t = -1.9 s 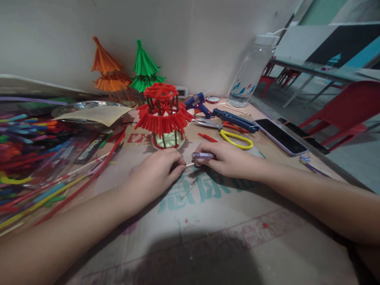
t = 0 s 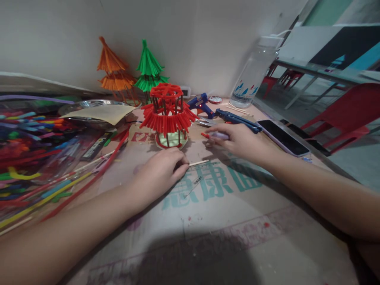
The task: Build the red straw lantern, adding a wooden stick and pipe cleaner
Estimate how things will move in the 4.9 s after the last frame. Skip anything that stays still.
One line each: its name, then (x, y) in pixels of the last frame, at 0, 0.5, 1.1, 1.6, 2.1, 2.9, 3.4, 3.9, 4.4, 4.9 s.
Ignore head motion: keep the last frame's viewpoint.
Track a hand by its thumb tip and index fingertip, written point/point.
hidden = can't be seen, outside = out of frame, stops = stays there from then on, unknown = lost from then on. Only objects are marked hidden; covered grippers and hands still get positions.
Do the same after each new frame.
purple pen: (218, 136) (241, 157) (228, 165) (219, 168) (232, 173) (230, 175) (237, 167) (217, 171) (239, 165) (218, 172)
thin wooden stick: (197, 163) (198, 166) (196, 165) (194, 167) (198, 161) (198, 159) (201, 157) (194, 162) (199, 153) (193, 160)
small clear ruler: (193, 185) (193, 185) (193, 185) (193, 185) (193, 185) (193, 185) (193, 185) (193, 185) (194, 182) (199, 180)
left hand: (186, 165)/(185, 168) (187, 165)/(187, 169) (187, 166)/(188, 169) (188, 165)/(185, 169) (193, 164)/(184, 169) (189, 163)/(183, 169) (188, 162)/(183, 169) (189, 168)/(182, 163) (186, 196)/(191, 190) (171, 201)/(198, 184)
right hand: (208, 137)/(206, 136) (214, 147)/(205, 148) (201, 161)/(199, 155) (197, 169)/(198, 161) (211, 160)/(210, 163) (211, 161)/(215, 162) (217, 153)/(220, 153) (202, 159)/(201, 161) (208, 153)/(203, 158) (201, 160)/(200, 159)

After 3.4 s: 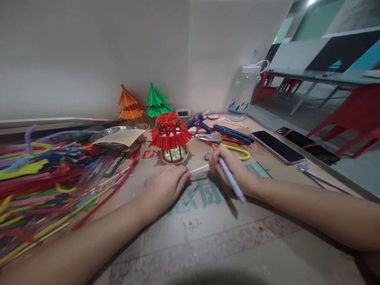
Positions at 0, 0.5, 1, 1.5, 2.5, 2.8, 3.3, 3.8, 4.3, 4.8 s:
purple pen: (230, 176) (214, 181) (228, 173) (216, 181) (208, 180) (209, 181) stops
thin wooden stick: (199, 169) (193, 173) (195, 165) (194, 172) (190, 172) (188, 174) stops
small clear ruler: (191, 194) (191, 194) (194, 191) (199, 189) (193, 186) stops
left hand: (188, 173)/(185, 180) (189, 179)/(184, 175) (187, 203)/(193, 199) (176, 209)/(199, 193) (174, 206)/(193, 188) stops
right hand: (212, 164)/(214, 164) (200, 170)/(200, 172) (202, 165)/(201, 170) (201, 172)/(200, 170) (192, 171)/(191, 173) (192, 174)/(188, 175) (192, 174)/(188, 177) stops

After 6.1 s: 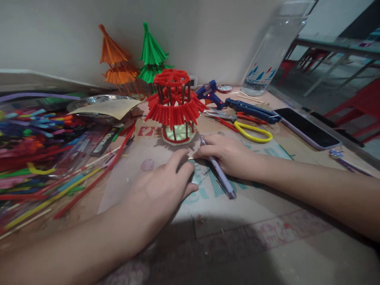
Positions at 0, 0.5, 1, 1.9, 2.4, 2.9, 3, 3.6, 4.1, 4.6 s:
purple pen: (218, 168) (218, 170) (218, 169) (217, 167) (272, 132) (251, 139) (249, 140) (246, 142) (246, 145) (243, 144)
thin wooden stick: (193, 158) (194, 158) hidden hidden (208, 155) (206, 156) (205, 156) (206, 156) (205, 156) (202, 156)
left hand: (189, 181)/(186, 170) (189, 184)/(186, 157) (190, 183)/(195, 160) (189, 181)/(192, 158) (188, 181)/(190, 161) stops
right hand: (201, 157)/(196, 161) (200, 157)/(194, 161) (202, 156)/(194, 161) (200, 156)/(197, 161) (219, 133)/(215, 145) (216, 145)/(228, 147) (214, 146)/(227, 149) (214, 147)/(225, 149) (213, 148)/(224, 150) (206, 147)/(218, 149)

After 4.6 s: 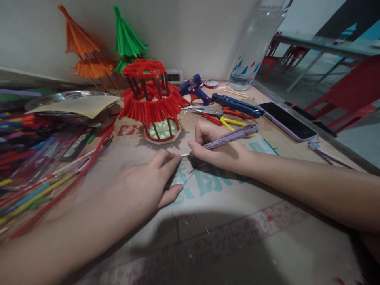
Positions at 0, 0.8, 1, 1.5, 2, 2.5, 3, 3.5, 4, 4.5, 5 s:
left hand: (175, 181)/(176, 161) (174, 182)/(178, 158) (175, 182)/(177, 158) (174, 180)/(177, 157) (173, 182)/(177, 158) (173, 180)/(176, 157) (175, 183)/(177, 143) (174, 181)/(176, 158) stops
right hand: (189, 144)/(202, 146) (185, 149)/(199, 151) (185, 150)/(199, 151) (185, 148)/(199, 150) (184, 150)/(199, 151) (185, 149)/(199, 151) (185, 148)/(198, 149) (185, 146)/(199, 148) (186, 146)/(198, 148) (185, 147)/(198, 149) (197, 140)/(208, 143)

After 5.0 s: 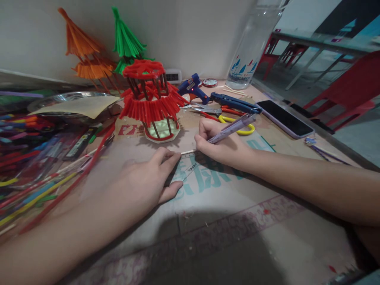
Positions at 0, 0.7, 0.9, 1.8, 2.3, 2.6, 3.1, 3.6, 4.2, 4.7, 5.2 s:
purple pen: (227, 131) (223, 133) (226, 130) (226, 130) (226, 131) (235, 131) (199, 139) (199, 139) (196, 164) (198, 110) (210, 81)
left hand: (173, 180)/(175, 159) (174, 179)/(175, 157) (174, 179)/(176, 158) (173, 179)/(175, 158) (173, 179)/(175, 158) (176, 176)/(178, 159) (174, 151)/(173, 155) (168, 109)/(176, 117) unknown
right hand: (196, 139)/(206, 141) (195, 141)/(204, 143) (197, 141)/(206, 142) (198, 139)/(207, 141) (198, 140)/(207, 141) (194, 129)/(203, 132) (219, 125)/(220, 125) (230, 120)/(220, 116) (206, 173)/(208, 172) (200, 115)/(203, 119) (207, 89)/(201, 88)

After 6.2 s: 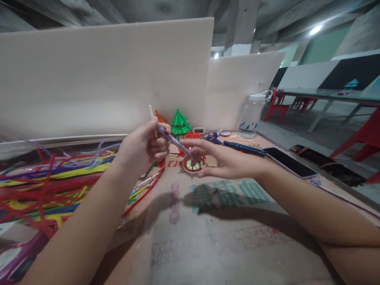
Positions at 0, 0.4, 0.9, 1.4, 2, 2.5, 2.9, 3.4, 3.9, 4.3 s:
purple pen: (175, 141) (173, 142) (152, 154) hidden hidden hidden hidden hidden hidden hidden
thin wooden stick: (153, 120) (156, 118) (155, 131) (163, 129) (189, 134) (212, 174) (217, 183) (220, 185) (198, 143) (203, 143)
dark blue cutting pliers: (244, 148) (244, 148) (241, 147) (239, 146) (251, 124) (234, 139) (240, 140) (248, 136) (240, 123) (220, 148)
left hand: (164, 114)/(169, 135) (162, 122)/(166, 135) (159, 139)/(157, 152) (168, 138)/(170, 147) (191, 142)/(198, 143) (226, 183)/(218, 189) (223, 187)/(222, 177) (225, 188)/(220, 182) (196, 148)/(198, 156) (192, 151)/(201, 155)
right hand: (194, 176)/(177, 149) (196, 171)/(181, 168) (203, 162)/(191, 155) (245, 148)/(242, 140) (245, 133)/(247, 130) (228, 145)/(213, 144) (223, 153)/(213, 155) (230, 150)/(220, 147) (225, 145)/(224, 132) (220, 156)/(219, 141)

